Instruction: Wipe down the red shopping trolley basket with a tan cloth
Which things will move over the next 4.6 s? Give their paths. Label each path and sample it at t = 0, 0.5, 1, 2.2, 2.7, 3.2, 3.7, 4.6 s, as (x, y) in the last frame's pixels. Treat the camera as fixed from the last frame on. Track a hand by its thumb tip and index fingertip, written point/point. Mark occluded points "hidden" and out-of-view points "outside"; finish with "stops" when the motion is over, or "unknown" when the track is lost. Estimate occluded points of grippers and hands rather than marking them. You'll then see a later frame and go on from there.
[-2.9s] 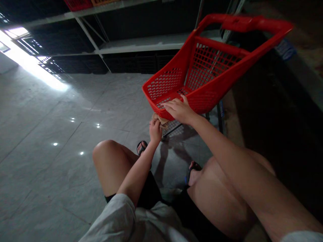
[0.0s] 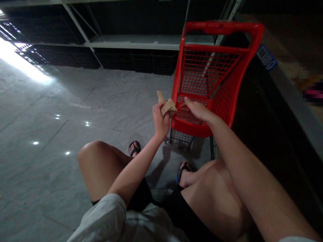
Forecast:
red shopping trolley: (204, 87) (208, 90) (209, 103) hidden (209, 98) (198, 99) (178, 98) (172, 97)
tan cloth: (167, 106) (194, 108) (185, 142) hidden (183, 94) (168, 112) (163, 118) (157, 126)
left hand: (166, 116)/(166, 108) (188, 117)/(191, 108) (185, 138)/(184, 134) unknown
right hand: (184, 95)/(180, 107) (204, 101)/(188, 102) (196, 104)/(184, 105) unknown

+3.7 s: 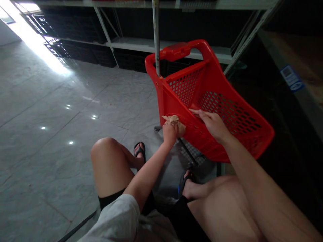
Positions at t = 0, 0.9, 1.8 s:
red shopping trolley: (199, 108) (191, 105) (193, 104)
tan cloth: (176, 124) (167, 131) (153, 91)
left hand: (175, 123)/(175, 122) (166, 134)/(168, 135) (146, 90)/(146, 84)
right hand: (196, 108)/(188, 112) (193, 107)/(187, 110) (182, 113)/(181, 103)

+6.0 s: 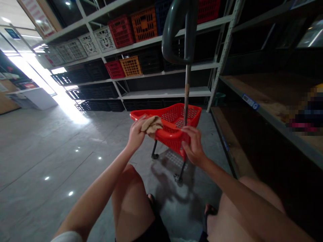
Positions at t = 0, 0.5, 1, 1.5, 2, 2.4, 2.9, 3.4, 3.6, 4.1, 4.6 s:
red shopping trolley: (171, 128) (174, 125) (177, 127) (179, 124) (174, 125) (179, 124) (175, 126) (178, 128) (178, 128) (188, 129) (200, 130)
tan cloth: (152, 125) (175, 133) (187, 128) (199, 122) (153, 121) (173, 129) (167, 128) (189, 121) (196, 118) (203, 129) hidden
left hand: (146, 128)/(154, 119) (171, 137)/(182, 130) unknown
right hand: (183, 140)/(181, 129) (190, 131)/(187, 135) (210, 124)/(203, 122) (228, 116)/(217, 115) (185, 126)/(181, 118) (196, 121)/(193, 113) (204, 121)/(197, 114) (212, 121)/(204, 117) (218, 119)/(208, 116) (240, 116)/(228, 113) (254, 124)/(239, 131)

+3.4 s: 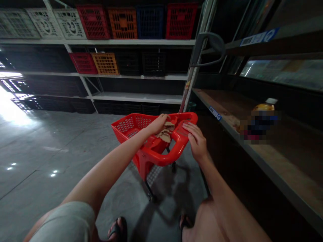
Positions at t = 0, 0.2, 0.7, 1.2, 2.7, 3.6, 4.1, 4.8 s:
red shopping trolley: (154, 140) (153, 140) (165, 141) (177, 144) (165, 141) (165, 138) (171, 134) (172, 134)
tan cloth: (166, 131) (173, 127) (179, 140) hidden (146, 141) (144, 144) (140, 133) (141, 132)
left hand: (165, 126)/(171, 122) (171, 122)/(175, 120) (179, 140)/(186, 135) unknown
right hand: (188, 133)/(180, 128) (193, 132)/(184, 128) (211, 129)/(201, 125) (223, 139)/(211, 144) (202, 142)/(198, 143) (180, 145)/(178, 139) (168, 143)/(165, 134) (163, 142)/(159, 139)

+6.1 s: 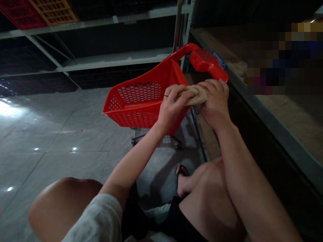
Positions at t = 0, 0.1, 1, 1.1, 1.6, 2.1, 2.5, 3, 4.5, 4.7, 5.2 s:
red shopping trolley: (159, 99) (158, 100) (159, 98) (158, 97) (156, 97) (159, 102) (159, 102) (168, 104) (158, 103) (160, 104) (157, 106)
tan cloth: (194, 95) (195, 96) (150, 122) (141, 123) (123, 111) (114, 119) (184, 100) (120, 122) (177, 148) (167, 148) (128, 134)
left hand: (186, 102)/(188, 98) (188, 103)/(191, 100) (144, 126)/(148, 126) (138, 127)/(143, 127) (119, 114)/(124, 110) (113, 121)/(115, 122) (181, 104)/(179, 103) (122, 126)/(122, 125) (169, 149)/(171, 148) (160, 149)/(166, 145) (128, 156)/(128, 148)
right hand: (200, 96)/(191, 88) (199, 97)/(191, 87) (155, 110)/(149, 102) (153, 111)/(147, 104) (149, 112)/(144, 106) (192, 89)/(189, 90) (191, 93)/(185, 94) (212, 81)/(204, 84) (168, 116)/(169, 120) (171, 115)/(172, 118) (149, 146)/(148, 144)

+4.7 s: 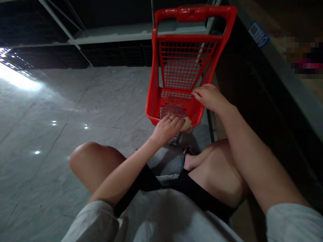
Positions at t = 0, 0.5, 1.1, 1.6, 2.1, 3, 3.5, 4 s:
red shopping trolley: (182, 81) (184, 79) (178, 80) (177, 79) (176, 79) (176, 78) (176, 77) (178, 78)
tan cloth: (186, 124) (146, 109) (154, 131) (170, 128) (166, 129) (157, 128) (147, 124) (137, 119)
left hand: (179, 124)/(184, 122) (146, 130)/(146, 122) (158, 134)/(160, 131) (170, 133)/(168, 127) (167, 132)/(167, 129) (156, 129)/(157, 127) unknown
right hand: (192, 93)/(191, 98) (170, 119)/(167, 119) (164, 122)/(162, 123) (169, 116)/(168, 118) (170, 117)/(170, 120) (170, 119)/(171, 123) (164, 118)/(162, 118) (163, 123)/(167, 128)

